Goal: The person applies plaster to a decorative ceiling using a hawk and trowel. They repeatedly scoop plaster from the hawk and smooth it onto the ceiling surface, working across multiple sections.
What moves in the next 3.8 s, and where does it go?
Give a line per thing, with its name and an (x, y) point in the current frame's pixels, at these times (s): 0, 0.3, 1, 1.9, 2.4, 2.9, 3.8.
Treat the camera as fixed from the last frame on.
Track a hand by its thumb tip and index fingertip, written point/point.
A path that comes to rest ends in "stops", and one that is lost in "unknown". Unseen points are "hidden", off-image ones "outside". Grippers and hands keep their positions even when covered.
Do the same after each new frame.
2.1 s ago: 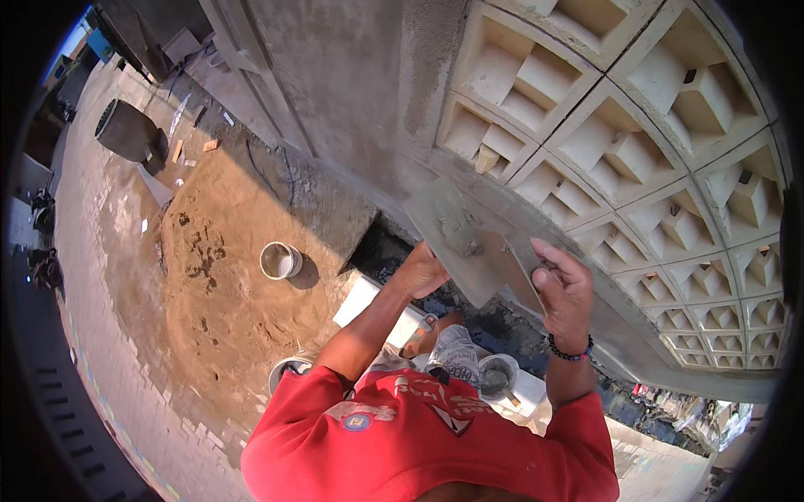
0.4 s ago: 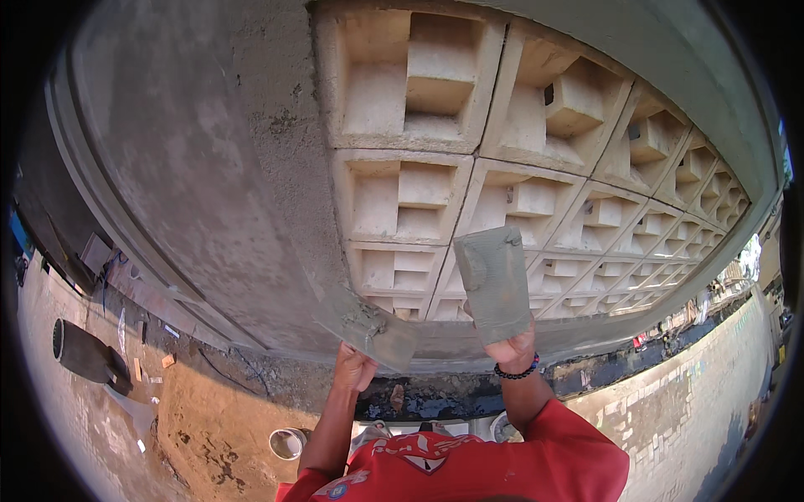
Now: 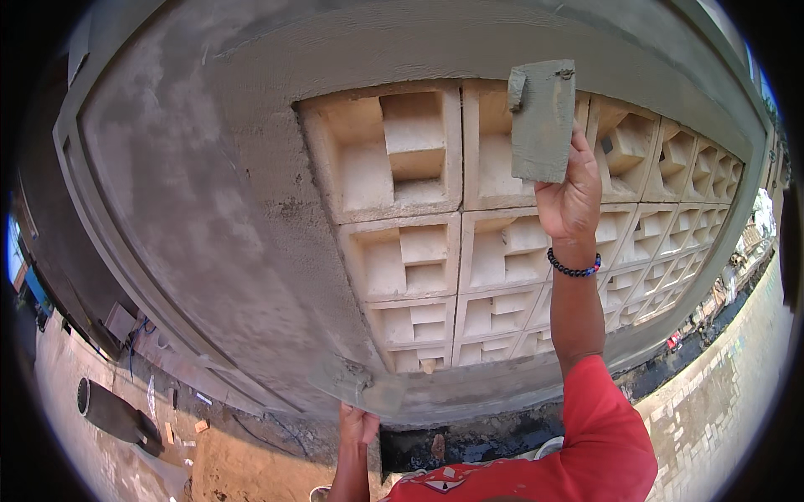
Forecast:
flat rectangular plastering hawk: (357, 383) (340, 388) (322, 384) (314, 391) (312, 395) (306, 402) (303, 406)
small steel trowel with wooden handle: (541, 120) (425, 51) (308, 93) (285, 83) (428, 29) (233, 154) (282, 186)
left hand: (366, 402)/(358, 378) (349, 407)/(342, 385) (328, 402)/(326, 381) (320, 408)/(319, 387) (318, 413)/(317, 393) (316, 420)/(314, 400) (315, 423)/(312, 402)
right hand: (569, 138)/(556, 107) (436, 65)/(451, 25) (334, 107)/(320, 65) (293, 87)/(288, 50) (429, 39)/(456, 8) (256, 158)/(235, 130) (306, 168)/(269, 169)

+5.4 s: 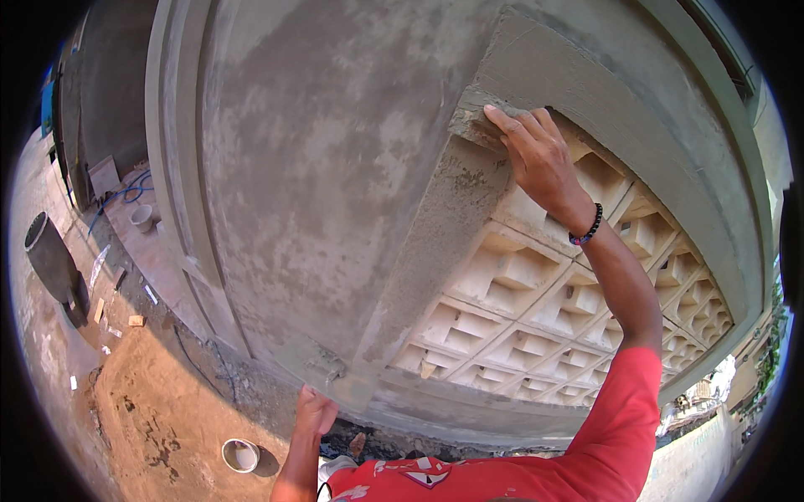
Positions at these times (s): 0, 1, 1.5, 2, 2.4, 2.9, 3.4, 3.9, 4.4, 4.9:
flat rectangular plastering hawk: (325, 371) (321, 372) (324, 368) (324, 367) (316, 360) (313, 361) (300, 368) (319, 354) (346, 363) (355, 365)
small steel trowel with wooden handle: (486, 123) (547, 52) (491, 121) (477, 147) (661, 164) (605, 103) (458, 182) (700, 216) (600, 117) (713, 238)
left hand: (329, 392)/(327, 367) (325, 392)/(323, 366) (327, 389)/(327, 364) (331, 388)/(326, 362) (322, 383)/(321, 358) (316, 385)/(315, 360) (307, 389)/(301, 360) (321, 376)/(317, 348) (345, 383)/(343, 356) (356, 386)/(353, 361)
right hand: (510, 139)/(493, 107) (567, 69)/(559, 34) (527, 138)/(513, 103) (501, 164)/(484, 135) (657, 175)/(676, 163) (609, 110)/(630, 95) (488, 187)/(480, 151) (698, 216)/(710, 212) (606, 136)/(622, 114) (708, 238)/(718, 237)

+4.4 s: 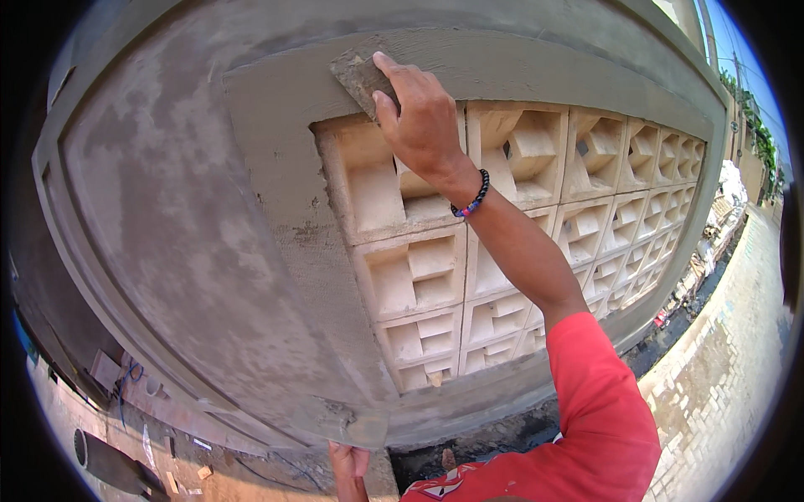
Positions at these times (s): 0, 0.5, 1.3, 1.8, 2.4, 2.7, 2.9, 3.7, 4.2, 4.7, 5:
flat rectangular plastering hawk: (343, 422) (346, 420) (335, 440) (330, 448) (333, 447) (332, 444) (338, 443) (340, 443) (334, 445) (336, 445) (345, 440)
small steel trowel with wooden handle: (366, 85) (615, 85) (245, 186) (350, 158) (357, 227) (360, 216) (301, 172) (274, 162) (244, 126) (308, 276) (193, 81)
left hand: (350, 438)/(339, 416) (355, 438)/(346, 417) (347, 455)/(336, 434) (341, 462)/(332, 442) (343, 462)/(336, 442) (344, 460)/(337, 441) (349, 460)/(340, 438) (353, 458)/(341, 438) (347, 462)/(337, 441) (347, 461)/(339, 440) (357, 454)/(346, 435)
right hand: (387, 97)/(385, 61) (608, 89)/(620, 79) (273, 181)/(265, 140) (361, 167)/(364, 137) (363, 236)/(369, 203) (372, 223)/(368, 191) (334, 177)/(312, 158) (298, 163)/(276, 146) (269, 118)/(245, 97) (325, 251)/(293, 246) (187, 80)/(186, 73)

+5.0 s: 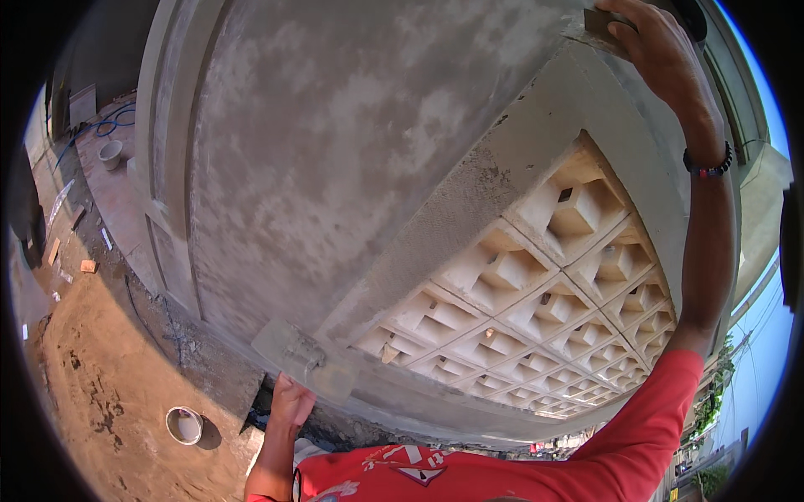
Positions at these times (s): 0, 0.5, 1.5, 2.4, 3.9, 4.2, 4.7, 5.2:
flat rectangular plastering hawk: (303, 358) (301, 361) (289, 363) stops
small steel trowel with wooden handle: (601, 30) (565, 28) (602, 71) (543, 200) (498, 167) (497, 189) (452, 221) (505, 131)
left hand: (308, 381)/(303, 353) (307, 385)/(302, 358) (296, 388)/(291, 359) (294, 389)/(291, 362) (299, 392)/(295, 362) stops
right hand: (605, 29)/(598, 17) (570, 20)/(572, 24) (616, 75)/(611, 50) (550, 213)/(556, 188) (502, 191)/(508, 167) (514, 203)/(517, 179) (466, 225)/(460, 204) (517, 151)/(516, 128)

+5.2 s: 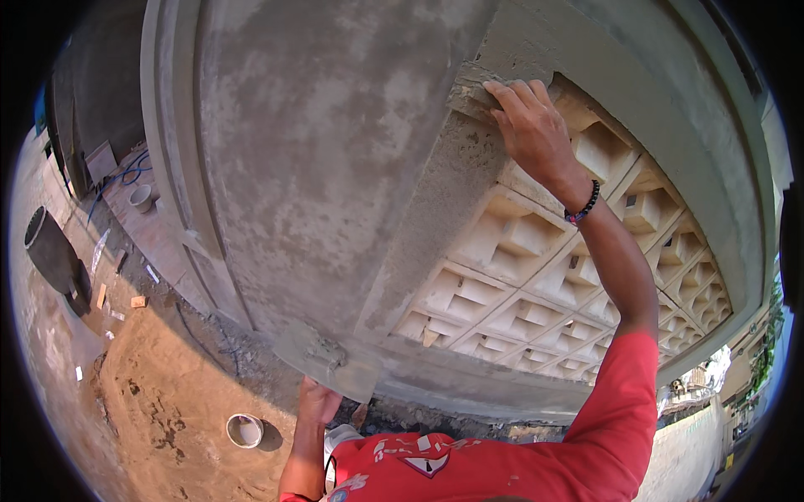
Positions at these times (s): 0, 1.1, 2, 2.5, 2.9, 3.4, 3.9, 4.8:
flat rectangular plastering hawk: (324, 359) (318, 353) (322, 351) (326, 358) (328, 357) (326, 360) (321, 357) (344, 347)
small steel trowel with wooden handle: (482, 97) (507, 57) (552, 138) (514, 160) (546, 144) (488, 140) (536, 52) (475, 265)
left hand: (334, 380)/(328, 353) (328, 376)/(323, 349) (331, 375)/(328, 347) (332, 379)/(332, 352) (333, 379)/(332, 352) (335, 382)/(330, 354) (329, 378)/(327, 350) (352, 371)/(347, 340)
right hand: (501, 115)/(492, 91) (531, 71)/(527, 45) (562, 142)/(569, 130) (521, 165)/(535, 152) (559, 160)/(570, 139) (505, 158)/(500, 133) (559, 62)/(561, 36) (489, 262)/(482, 236)

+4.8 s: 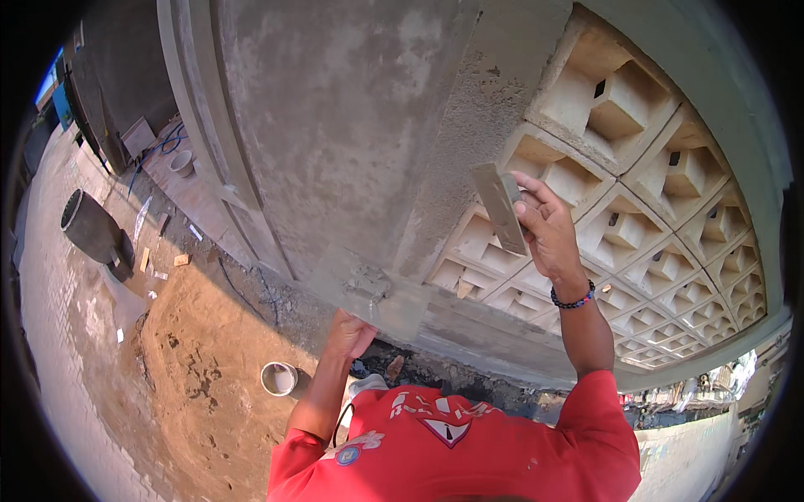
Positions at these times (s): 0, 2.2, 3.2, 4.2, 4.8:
flat rectangular plastering hawk: (367, 291) (460, 271) (484, 283) (486, 287) (476, 292)
small steel trowel with wooden handle: (500, 208) (683, 271) (751, 203) (729, 186) (751, 180)
left hand: (372, 316)/(371, 285) (458, 293)/(456, 274) (481, 304)/(481, 296) (486, 309)/(481, 283) (479, 316)/(468, 284)
right hand: (514, 205)/(508, 179) (688, 294)/(687, 265) (750, 214)/(763, 209) (738, 202)/(752, 193) (755, 189)/(768, 190)

